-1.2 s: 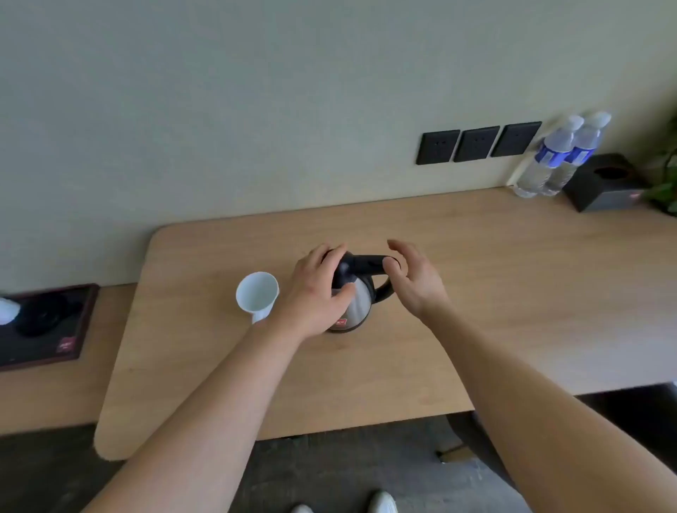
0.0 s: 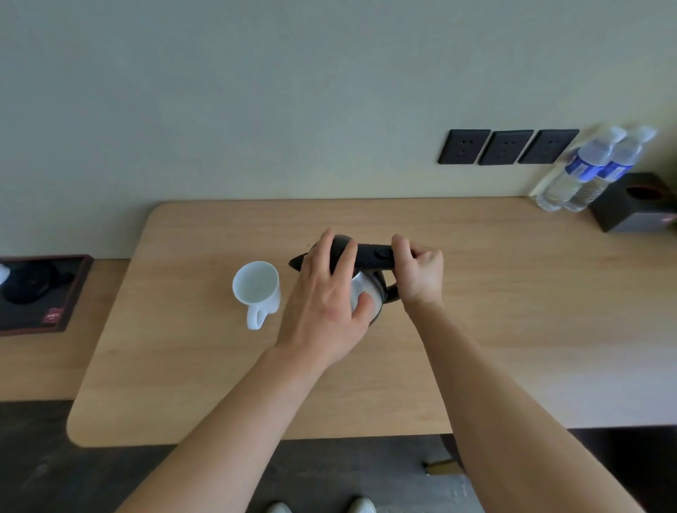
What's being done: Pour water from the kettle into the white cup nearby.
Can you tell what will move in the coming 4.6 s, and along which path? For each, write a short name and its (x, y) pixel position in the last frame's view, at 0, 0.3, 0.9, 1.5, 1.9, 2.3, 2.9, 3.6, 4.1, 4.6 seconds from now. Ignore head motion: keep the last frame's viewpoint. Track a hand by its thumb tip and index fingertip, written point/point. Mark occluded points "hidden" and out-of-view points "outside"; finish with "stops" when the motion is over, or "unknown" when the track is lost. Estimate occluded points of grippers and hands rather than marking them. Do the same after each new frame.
steel kettle with black handle: (350, 281) (338, 273) (306, 282) (306, 275) (310, 275) (310, 276) (308, 275) stops
left hand: (359, 294)/(348, 247) (334, 291)/(323, 233) (298, 302)/(280, 247) (300, 300)/(272, 244) (306, 299)/(274, 243) (307, 302)/(273, 244) (302, 298)/(265, 242) (307, 298)/(268, 240) (305, 297)/(266, 239) (298, 296)/(272, 236)
right hand: (395, 242)/(411, 269) (377, 223)/(396, 251) (330, 227)/(345, 251) (318, 216)/(335, 243) (322, 214)/(337, 240) (318, 215)/(334, 240) (313, 209)/(335, 238) (313, 207)/(331, 234) (313, 206)/(330, 234) (327, 207)/(342, 232)

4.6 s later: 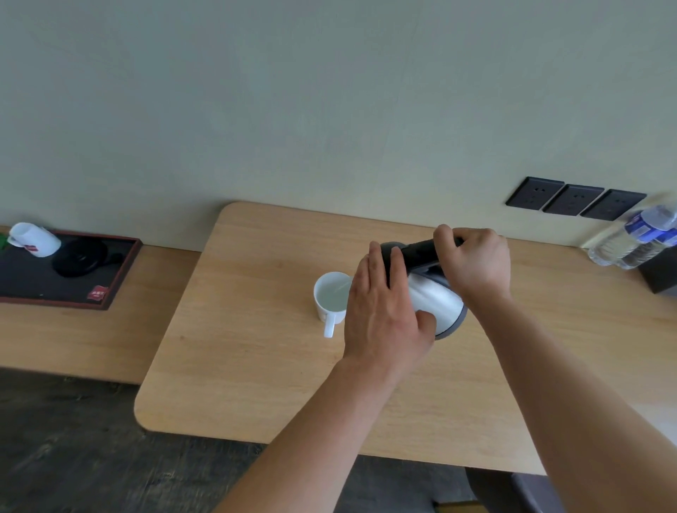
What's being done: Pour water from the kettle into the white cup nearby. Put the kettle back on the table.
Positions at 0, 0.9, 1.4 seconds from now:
steel kettle with black handle: (421, 290) (442, 314) (447, 312)
left hand: (412, 312)/(391, 252) (451, 340)/(449, 293) (453, 336)/(453, 292)
right hand: (446, 233)/(465, 259) (493, 301)/(492, 316) (496, 298)/(493, 312)

